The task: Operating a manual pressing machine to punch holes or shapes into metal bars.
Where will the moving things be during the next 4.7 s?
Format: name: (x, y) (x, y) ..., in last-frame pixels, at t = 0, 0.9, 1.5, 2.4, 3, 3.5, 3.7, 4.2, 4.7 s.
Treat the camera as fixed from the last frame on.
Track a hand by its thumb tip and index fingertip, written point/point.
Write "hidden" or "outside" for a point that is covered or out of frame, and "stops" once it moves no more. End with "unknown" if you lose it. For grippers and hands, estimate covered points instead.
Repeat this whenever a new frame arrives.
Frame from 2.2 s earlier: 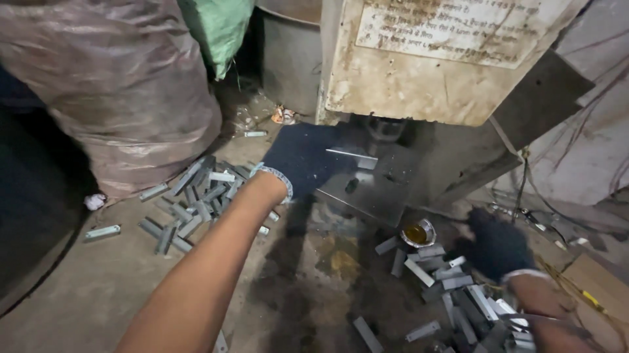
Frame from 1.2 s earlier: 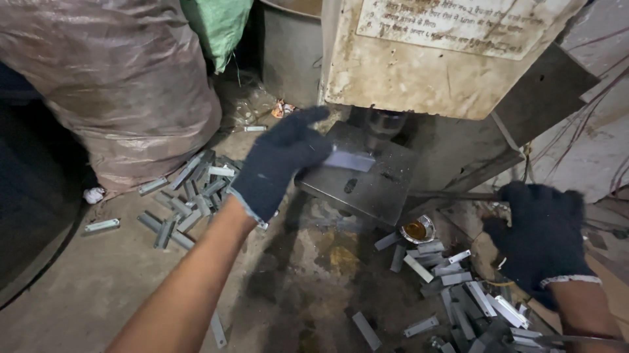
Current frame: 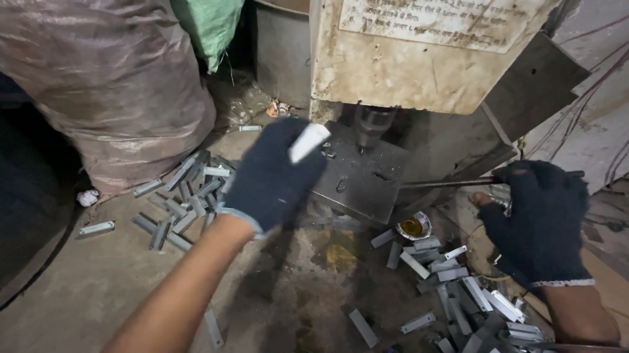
small grey metal bar: (309, 143) (349, 161) (347, 155) (345, 158) (344, 145) (348, 162) (343, 154) (341, 154) (351, 179)
long dark metal press lever: (491, 180) (474, 208) (456, 218) (496, 187) (495, 185) (489, 185) (490, 188) (491, 188) (497, 185)
left hand: (323, 157)/(314, 144) (345, 169)/(342, 150) (346, 162)/(337, 146) (347, 170)/(339, 149) (338, 152)/(335, 130) (361, 175)/(343, 156) (349, 162)/(338, 142) (344, 169)/(344, 146) (348, 171)/(337, 157)
right hand: (481, 203)/(505, 181) (454, 236)/(474, 211) (431, 244)/(452, 220) (489, 208)/(504, 183) (475, 201)/(502, 186) (473, 209)/(494, 189) (474, 208)/(494, 186) (475, 208)/(496, 187) (478, 206)/(504, 175)

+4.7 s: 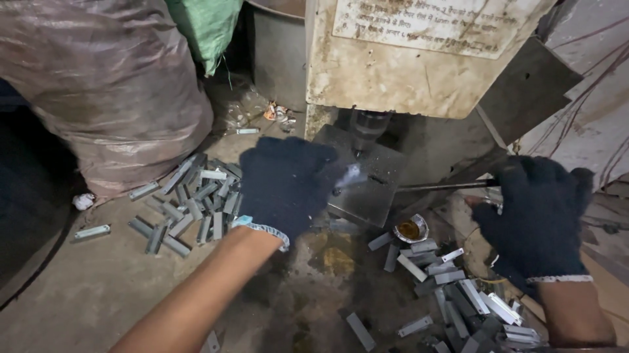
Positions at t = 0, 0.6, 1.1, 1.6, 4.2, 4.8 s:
small grey metal bar: (343, 179) (346, 170) (340, 157) (342, 153) hidden hidden
small grey metal bar: (361, 331) (361, 331) (361, 331) (361, 331) (351, 328) (368, 239)
long dark metal press lever: (488, 183) (475, 199) (462, 207) (445, 219) (485, 182) (485, 182)
left hand: (340, 172)/(329, 157) (336, 187)/(327, 175) (325, 151)/(326, 137) (327, 148)/(326, 133) (294, 294)/(293, 285) (365, 258)/(371, 242)
right hand: (470, 204)/(495, 173) (456, 229)/(476, 200) (435, 241)/(464, 207) (421, 256)/(443, 225) outside (395, 262)/(399, 248)

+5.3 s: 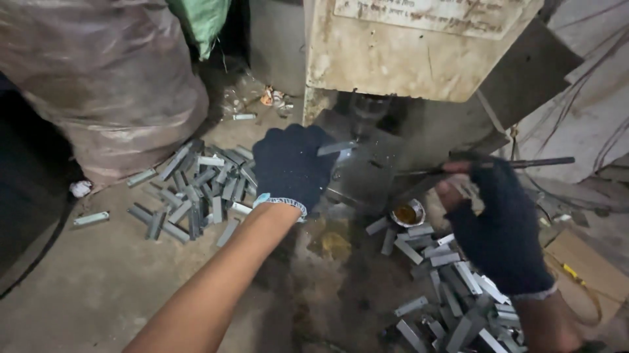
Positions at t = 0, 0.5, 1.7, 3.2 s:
small grey metal bar: (336, 148) (333, 145) (339, 134) (342, 143)
long dark metal press lever: (486, 167) (479, 166) (436, 199) (484, 167)
left hand: (331, 151)/(322, 141) (333, 147)/(323, 142) (335, 137)/(324, 115) (351, 147)/(328, 148)
right hand: (441, 186)/(453, 171) (457, 174)/(484, 170) (418, 228)/(440, 205) (459, 184)/(479, 171)

